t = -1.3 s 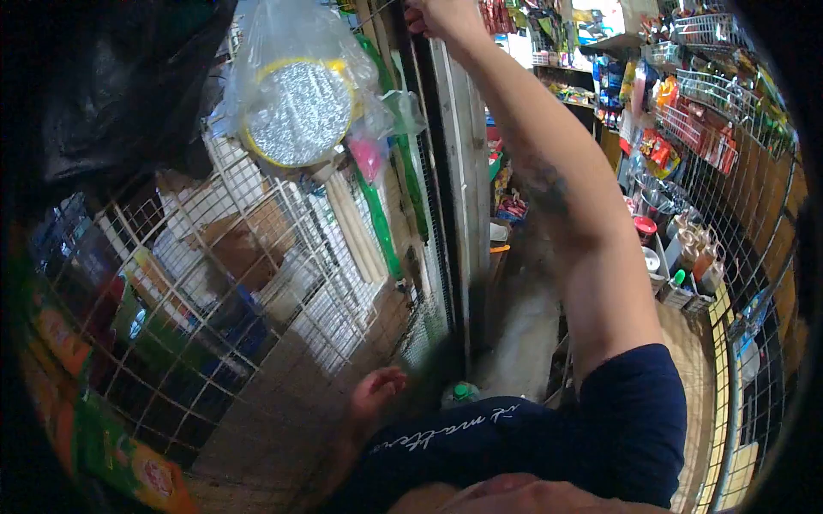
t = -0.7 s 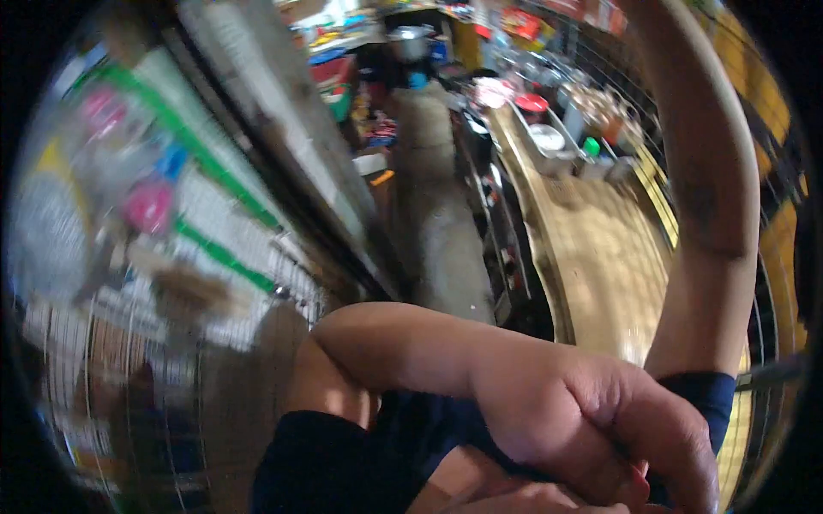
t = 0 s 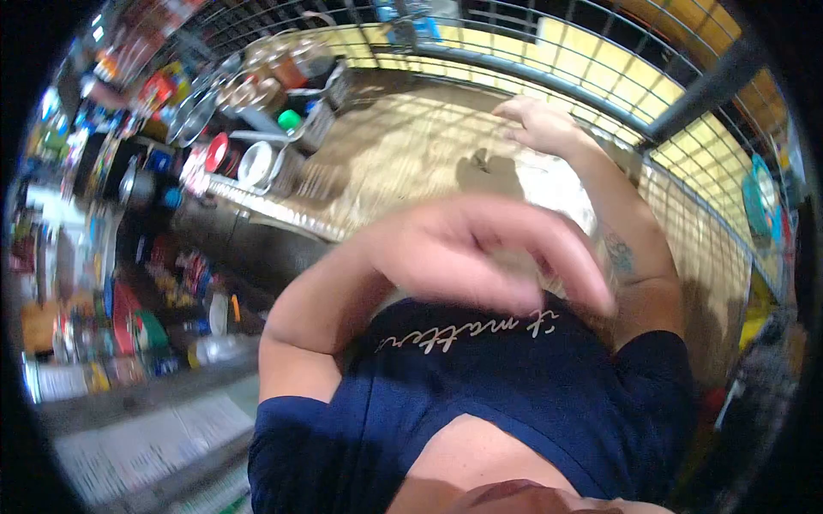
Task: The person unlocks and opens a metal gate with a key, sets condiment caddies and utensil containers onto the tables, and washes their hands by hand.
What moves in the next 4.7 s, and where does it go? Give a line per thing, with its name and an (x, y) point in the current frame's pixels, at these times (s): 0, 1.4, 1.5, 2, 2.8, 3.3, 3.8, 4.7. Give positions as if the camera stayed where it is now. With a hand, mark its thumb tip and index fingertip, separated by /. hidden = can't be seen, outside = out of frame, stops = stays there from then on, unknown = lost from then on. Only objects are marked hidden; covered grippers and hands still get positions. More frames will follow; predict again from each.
metal chain: hidden (392, 7) (392, 7) (392, 7) (392, 7) (392, 7) (392, 7) (420, 10)
left hand: (533, 294)/(579, 295) (404, 23)/(400, 26) (400, 21)/(399, 28) (395, 20)/(405, 24) (401, 23)/(404, 30) (399, 21)/(399, 30) (401, 30)/(403, 38) (398, 27)/(400, 38)
right hand: (507, 130)/(501, 117) (416, 54)/(420, 58) (410, 47)/(414, 50) (402, 31)/(400, 33) (418, 34)/(404, 36) (402, 35)/(396, 42) (409, 48)/(401, 50) (415, 18)/(419, 24)

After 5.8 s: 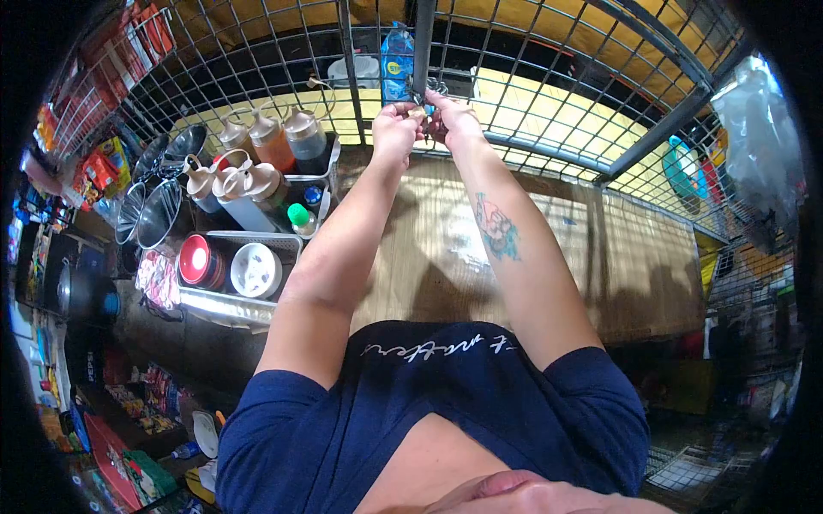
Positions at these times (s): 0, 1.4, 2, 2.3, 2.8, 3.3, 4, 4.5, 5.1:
small brass padlock: (419, 113) (360, 110) (380, 476) outside hidden hidden hidden hidden hidden
metal chain: (433, 98) (384, 182) (455, 434) outside hidden hidden hidden hidden hidden
left hand: (422, 111)/(415, 107) (352, 111)/(352, 94) (376, 488)/(356, 492) unknown
right hand: (427, 93)/(430, 104) (380, 126)/(367, 99) (453, 423)/(434, 426) outside unknown

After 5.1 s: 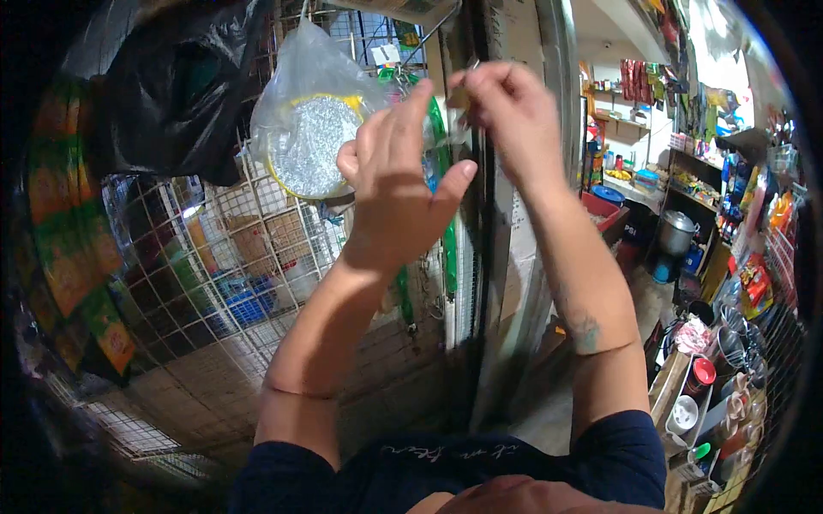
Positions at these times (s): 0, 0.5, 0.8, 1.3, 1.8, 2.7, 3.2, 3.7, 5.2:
small brass padlock: (460, 94) (438, 25) hidden hidden hidden hidden hidden hidden hidden
left hand: (458, 166)/(430, 100) (461, 271)/(462, 209) (469, 311)/(477, 253) (455, 352)/(463, 309) (513, 404)/(530, 378) outside unknown
right hand: (468, 77)/(464, 80) (442, 30)/(459, 23) (403, 75)/(422, 66) (375, 131)/(403, 95) (664, 492)/(675, 487) unknown

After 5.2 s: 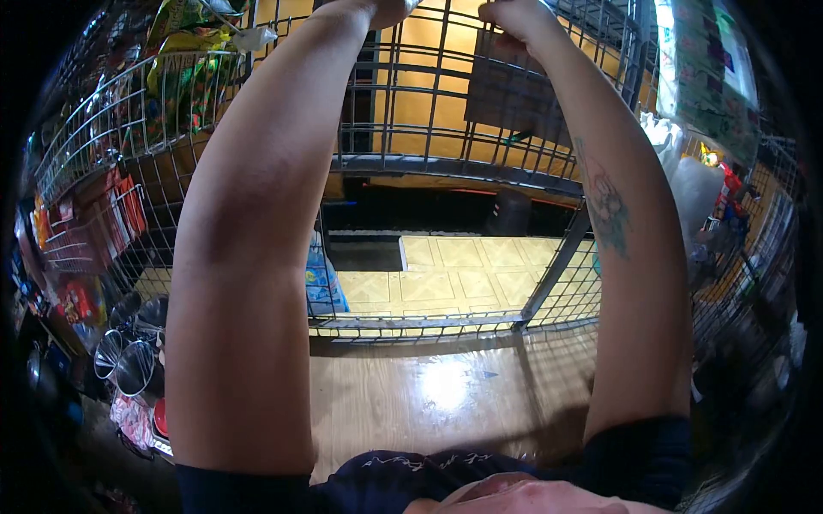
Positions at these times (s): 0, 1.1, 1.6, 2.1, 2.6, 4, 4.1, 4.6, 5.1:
hinged metal grille gate: (450, 77) (454, 79) (508, 118) (562, 166) stops
gray basket with red and white bowls: (161, 421) (161, 421) (161, 421) (161, 421) (161, 421) (423, 370) (452, 330) (407, 283) (378, 303)
right hand: (493, 14)/(500, 22) (520, 13)/(527, 21) unknown

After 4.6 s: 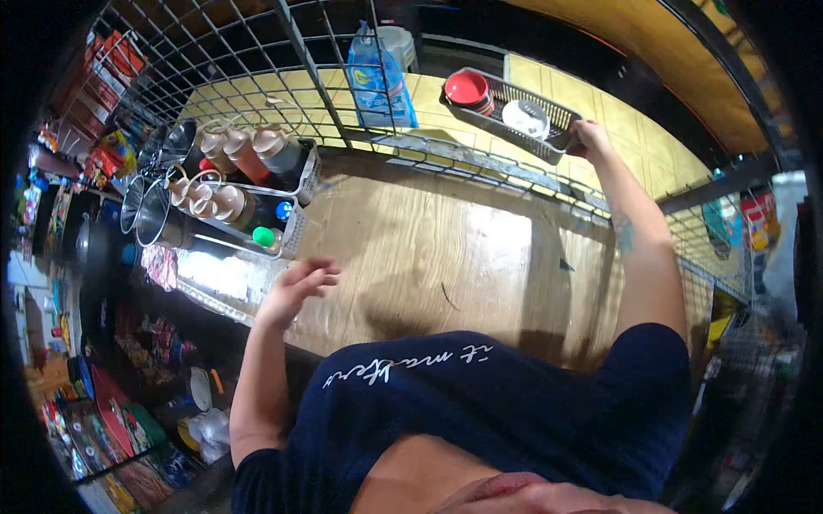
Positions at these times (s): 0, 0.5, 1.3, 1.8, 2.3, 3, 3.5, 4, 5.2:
gray basket with red and white bowls: (505, 112) (462, 125) (470, 129) (470, 129) (470, 129) (470, 129) (470, 129) (470, 129) (516, 128)
condiment caddy with green-capped bottle: (229, 215) (229, 215) (285, 257) (398, 288) (519, 301) (576, 105) (559, 134) (550, 138) (565, 142)
left hand: (326, 276)/(335, 264) (242, 252)/(253, 255) (316, 292)/(312, 282) (306, 282)/(306, 264) (445, 271)/(452, 247) (458, 160)/(459, 106) (304, 238)/(295, 203) (304, 251)/(298, 226) (261, 194)/(256, 197)
right hand: (571, 124)/(571, 126) (516, 124)/(515, 128) (403, 264)/(407, 263) (483, 298)/(474, 280) (579, 356)/(572, 329) (610, 153)/(602, 152) (584, 162)/(578, 167) (551, 112)/(551, 104) (503, 151)/(510, 148)

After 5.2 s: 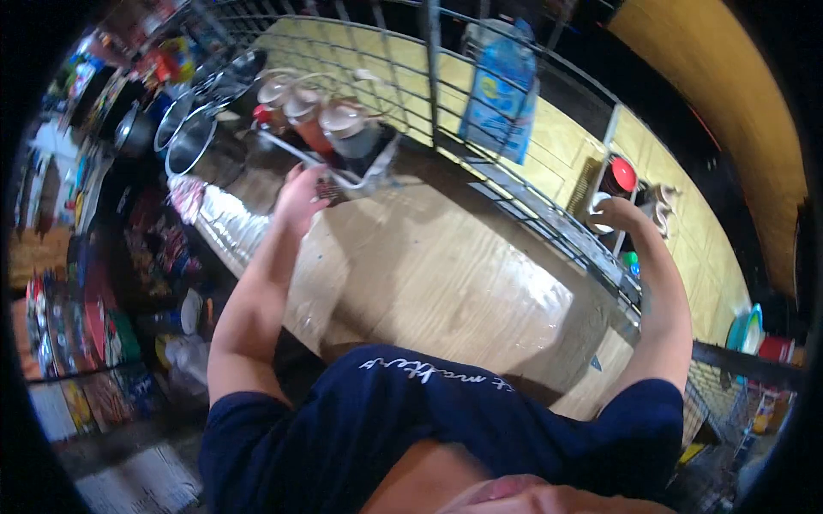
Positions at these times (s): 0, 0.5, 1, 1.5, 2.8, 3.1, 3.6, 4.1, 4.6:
condiment caddy with orange sauce bottle: (321, 135) (338, 162) (477, 335) (633, 314) (575, 170) (576, 173) (593, 183) (586, 175) (585, 172)
left hand: (317, 168)/(311, 164) (337, 205)/(322, 171) (430, 344)/(446, 328) (627, 324)/(641, 300) (558, 171)/(559, 156) (568, 162)/(577, 145) (615, 191)/(599, 189) (603, 165)/(593, 161) (598, 164)/(590, 165)
right hand: (590, 219)/(597, 216) (534, 307)/(538, 287) (518, 365)/(516, 336) (606, 434)/(633, 404) (577, 432)/(609, 420) (572, 430)/(605, 420) (569, 435)/(601, 426) stops

